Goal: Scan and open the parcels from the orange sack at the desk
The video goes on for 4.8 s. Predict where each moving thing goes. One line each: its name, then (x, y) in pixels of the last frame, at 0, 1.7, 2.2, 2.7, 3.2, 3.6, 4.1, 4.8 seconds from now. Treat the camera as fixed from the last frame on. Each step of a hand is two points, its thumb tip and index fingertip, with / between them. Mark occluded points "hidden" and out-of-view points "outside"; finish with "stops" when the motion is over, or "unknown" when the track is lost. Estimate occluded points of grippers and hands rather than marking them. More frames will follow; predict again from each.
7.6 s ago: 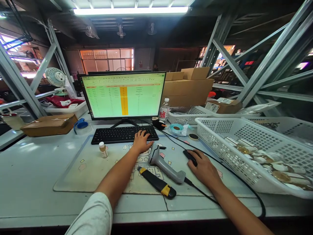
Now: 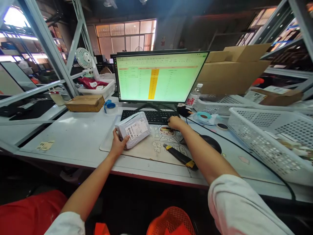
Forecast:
black and yellow utility knife: (180, 157) (168, 157) (174, 157) (181, 157) stops
white plastic mailer: (134, 129) (132, 144) (136, 146) (137, 147) stops
left hand: (128, 136)/(119, 128) (122, 152)/(116, 137) (137, 146)/(137, 143) (136, 144)/(136, 144) (136, 144)/(137, 145) (138, 143)/(136, 146) (140, 144)/(137, 145) (136, 148)/(133, 145)

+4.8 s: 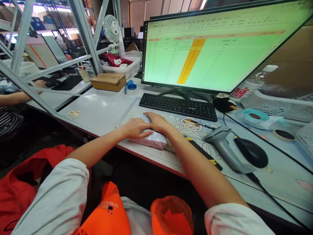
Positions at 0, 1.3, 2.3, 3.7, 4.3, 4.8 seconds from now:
white plastic mailer: (150, 134) (141, 156) (120, 179) hidden hidden hidden
pink and pale blue product box: hidden (136, 130) (147, 227) hidden hidden (149, 118)
left hand: (151, 133)/(148, 130) (131, 175)/(133, 178) outside/(155, 208) unknown
right hand: (144, 125)/(143, 114) (138, 116)/(144, 120) (156, 213)/(151, 212) unknown

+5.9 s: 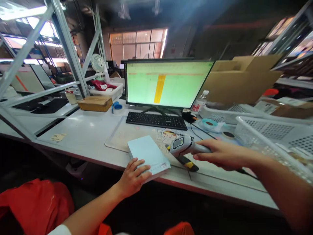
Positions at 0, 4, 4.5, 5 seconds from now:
dark gray plastic parcel: hidden (12, 222) (10, 212) outside
left hand: (141, 175)/(152, 172) (36, 208)/(33, 212) outside outside

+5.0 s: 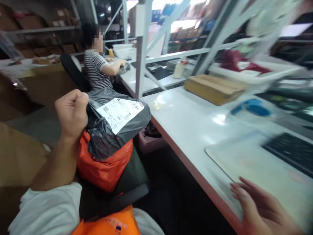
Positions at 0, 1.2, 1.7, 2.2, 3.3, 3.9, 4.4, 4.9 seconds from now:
dark gray plastic parcel: (116, 121) outside outside outside outside hidden outside outside
left hand: (84, 96)/(77, 110) outside outside outside (235, 185)/(275, 185) outside (298, 131)/(264, 128) (262, 189)/(227, 179)

